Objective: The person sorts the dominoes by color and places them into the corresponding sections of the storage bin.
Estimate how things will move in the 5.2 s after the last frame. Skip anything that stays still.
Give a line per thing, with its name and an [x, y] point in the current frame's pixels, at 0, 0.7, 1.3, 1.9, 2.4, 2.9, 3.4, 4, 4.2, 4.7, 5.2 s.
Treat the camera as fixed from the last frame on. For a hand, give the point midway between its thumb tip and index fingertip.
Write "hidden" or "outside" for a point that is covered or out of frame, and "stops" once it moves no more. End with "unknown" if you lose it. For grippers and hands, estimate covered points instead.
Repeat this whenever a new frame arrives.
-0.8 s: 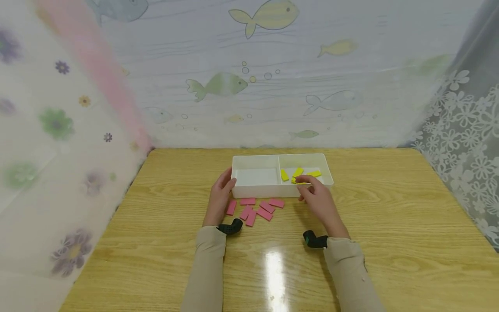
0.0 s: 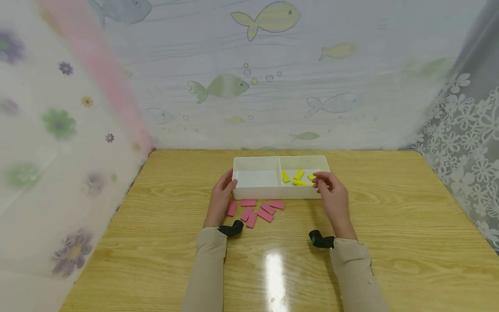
left hand: [232, 174] [232, 175] [232, 174] [231, 174] [232, 176] [232, 176] [234, 184] [231, 201] [232, 203] [232, 207] [230, 207]
right hand: [314, 176] [332, 173] [326, 175] stops

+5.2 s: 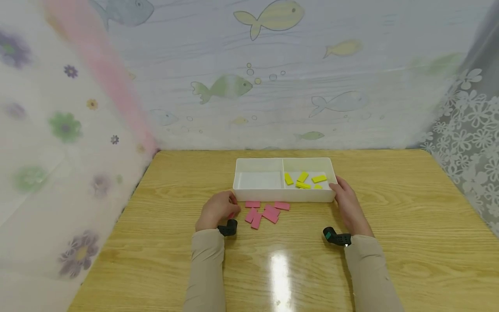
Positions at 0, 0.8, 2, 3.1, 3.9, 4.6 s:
pink domino: [232, 213] [229, 210] [238, 201] [241, 197] [242, 190] [240, 185]
left hand: [234, 208] [229, 202] [233, 197] [235, 195] [234, 189] [232, 184]

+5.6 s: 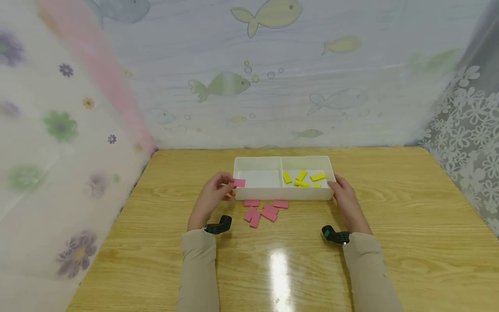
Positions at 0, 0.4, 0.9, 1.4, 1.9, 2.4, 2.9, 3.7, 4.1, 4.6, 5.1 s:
pink domino: [239, 183] [241, 183] [241, 184] [240, 183] [243, 183] [247, 184] [251, 182] [251, 164] [255, 170] [257, 164] [254, 155]
left hand: [232, 182] [233, 184] [233, 184] [233, 184] [237, 183] [240, 183] [243, 182] [244, 168] [249, 170] [250, 164] [250, 155]

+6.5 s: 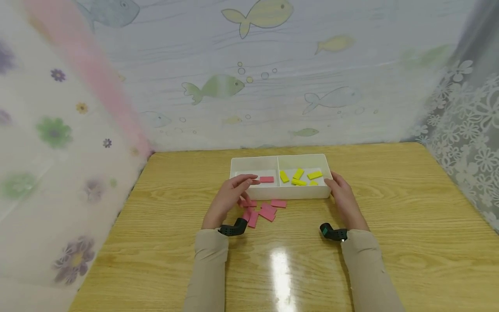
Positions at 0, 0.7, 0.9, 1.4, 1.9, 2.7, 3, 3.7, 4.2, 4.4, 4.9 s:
left hand: [252, 180] [237, 185] [235, 188] [243, 194] [245, 197] [247, 204] [254, 211] [245, 206] stops

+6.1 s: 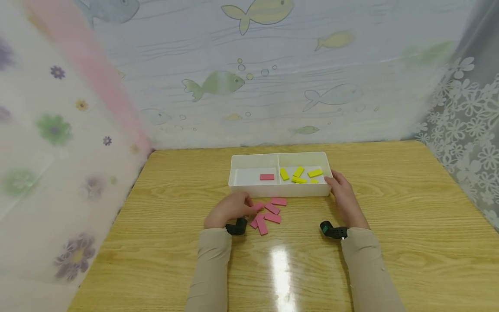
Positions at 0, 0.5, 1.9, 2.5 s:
left hand: [254, 210] [251, 209] [251, 195] [251, 193]

